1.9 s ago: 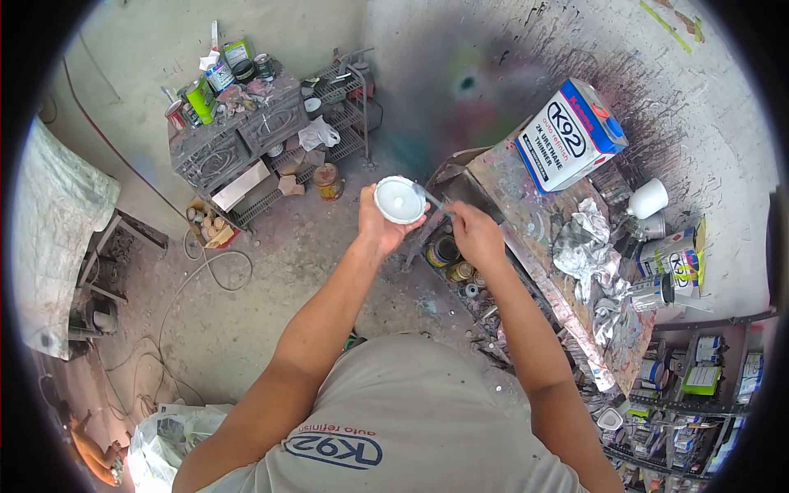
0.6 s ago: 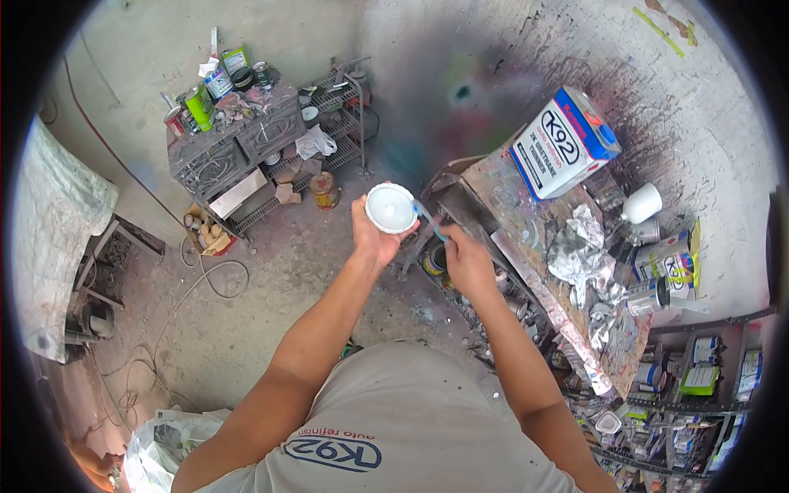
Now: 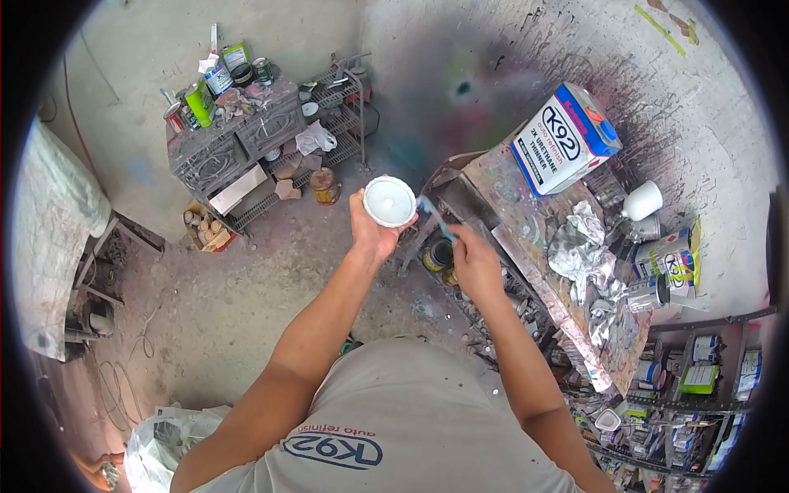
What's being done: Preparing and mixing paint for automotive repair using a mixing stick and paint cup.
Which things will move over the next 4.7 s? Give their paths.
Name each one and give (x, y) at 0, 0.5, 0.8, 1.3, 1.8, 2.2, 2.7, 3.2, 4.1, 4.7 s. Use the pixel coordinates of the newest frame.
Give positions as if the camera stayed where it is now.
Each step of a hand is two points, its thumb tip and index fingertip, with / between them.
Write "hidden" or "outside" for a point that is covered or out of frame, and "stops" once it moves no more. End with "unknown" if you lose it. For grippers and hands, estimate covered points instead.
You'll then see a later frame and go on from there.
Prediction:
white plastic paint cup lid: (390, 201) (392, 198) (394, 199) (395, 200) (410, 209) (417, 215) (411, 216) (419, 220) (427, 222) (417, 205)
blue toothbrush: (438, 217) (442, 216) (440, 219) (433, 234) (433, 228) (438, 227) (434, 248) (451, 225) (464, 218) (449, 236)
left hand: (366, 190)/(393, 178) (368, 185)/(395, 175) (371, 187)/(398, 177) (373, 187)/(402, 178) (390, 193)/(420, 188) (395, 198)/(424, 193) (390, 194)/(420, 194) (401, 196)/(429, 194) (414, 197)/(444, 199) (401, 183)/(426, 175)
right hand: (456, 241)/(452, 230) (463, 243)/(457, 232) (465, 242)/(459, 232) (460, 251)/(453, 240) (446, 243)/(442, 233) (448, 243)/(445, 232) (458, 257)/(451, 251) (469, 246)/(467, 238) (490, 229)/(488, 223) (471, 252)/(469, 248)

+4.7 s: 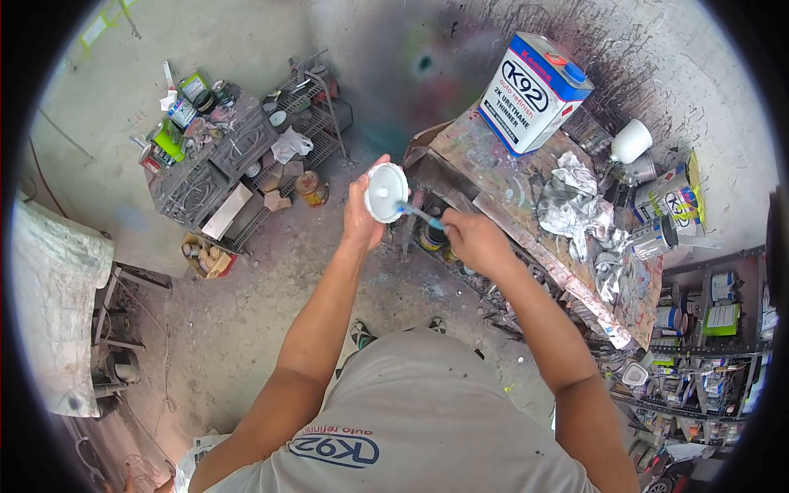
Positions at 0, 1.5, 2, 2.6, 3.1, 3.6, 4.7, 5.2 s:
white plastic paint cup lid: (386, 192) (427, 57) (441, 72) (461, 80) (457, 87) (460, 68) (460, 92) (489, 177)
blue toothbrush: (425, 217) hidden hidden hidden hidden hidden (566, 197) (579, 196)
blue and white K92 thinner can: (534, 94) (525, 78) (510, 83) (517, 89) (520, 91) (519, 84) (540, 102) (540, 102)
left hand: (363, 174)/(390, 160) (398, 37)/(434, 38) (426, 50)/(445, 57) (462, 86)/(466, 61) (453, 72)/(459, 75) (440, 53)/(465, 60) (445, 76)/(473, 82) (469, 150)/(499, 155)
right hand: (451, 229)/(449, 224) (531, 80)/(578, 55) (511, 72)/(513, 27) (518, 79)/(527, 34) (522, 80)/(535, 35) (527, 72)/(553, 33) (580, 212)/(583, 199) (585, 217)/(582, 205)

